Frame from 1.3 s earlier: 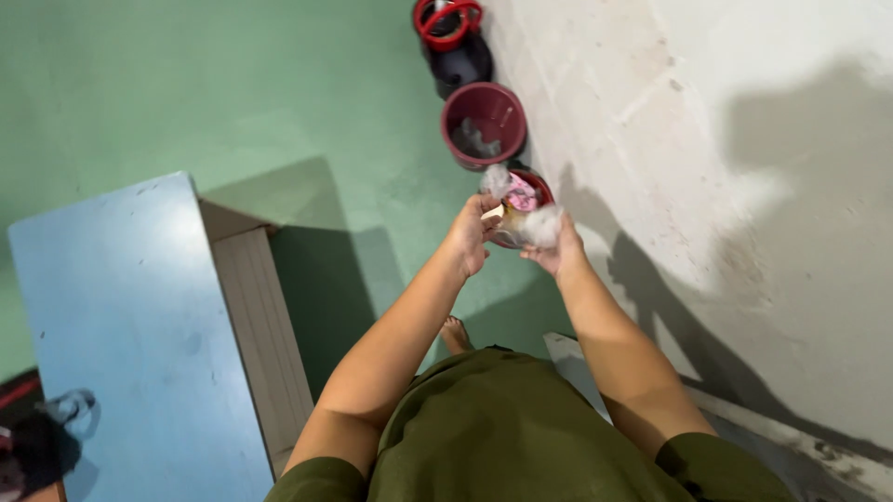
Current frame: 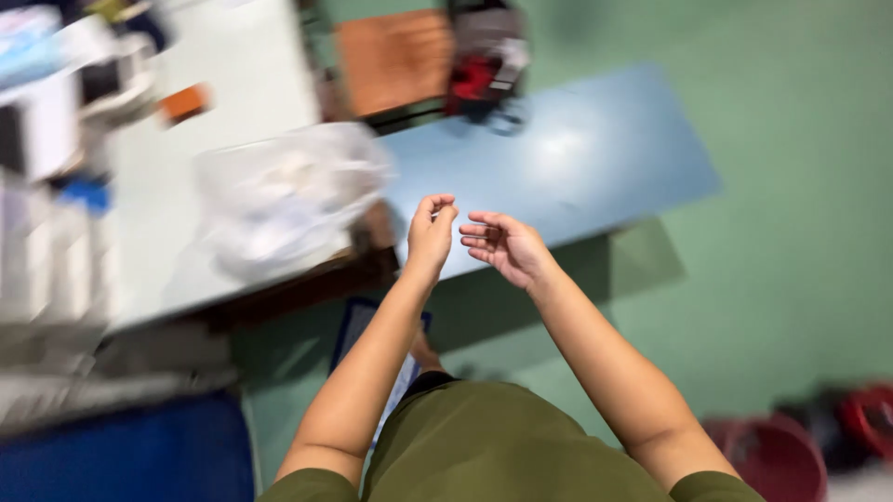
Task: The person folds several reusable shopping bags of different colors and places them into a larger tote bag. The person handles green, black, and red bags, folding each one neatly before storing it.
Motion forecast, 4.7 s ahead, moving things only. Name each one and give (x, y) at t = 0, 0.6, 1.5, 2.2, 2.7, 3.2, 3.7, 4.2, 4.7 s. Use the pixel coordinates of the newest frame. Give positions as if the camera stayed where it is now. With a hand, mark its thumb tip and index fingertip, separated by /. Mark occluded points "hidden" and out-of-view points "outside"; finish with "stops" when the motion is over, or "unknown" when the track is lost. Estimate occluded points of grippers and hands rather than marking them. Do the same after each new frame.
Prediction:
large translucent white plastic bag: (289, 198) (244, 226) (225, 219) (224, 215) (204, 245) stops
small crumpled clear plastic bag: hidden hidden (215, 189) (208, 137) (189, 156) (153, 170) (133, 197) (180, 173) (143, 176)
left hand: (451, 207)/(452, 199) (266, 242)/(254, 229) (158, 209)/(167, 189) (213, 200)/(196, 199) (186, 178)/(183, 171) (100, 180)/(118, 175) (77, 179)/(115, 181) (184, 223)/(175, 216) (149, 224)/(103, 183)
right hand: (493, 216)/(473, 217) (279, 195)/(275, 192) (231, 188)/(223, 187) (219, 133)/(211, 131) (194, 133)/(193, 133) (170, 117)/(152, 122) (140, 196)/(116, 169) (176, 109)/(169, 114) (177, 185)/(165, 135)

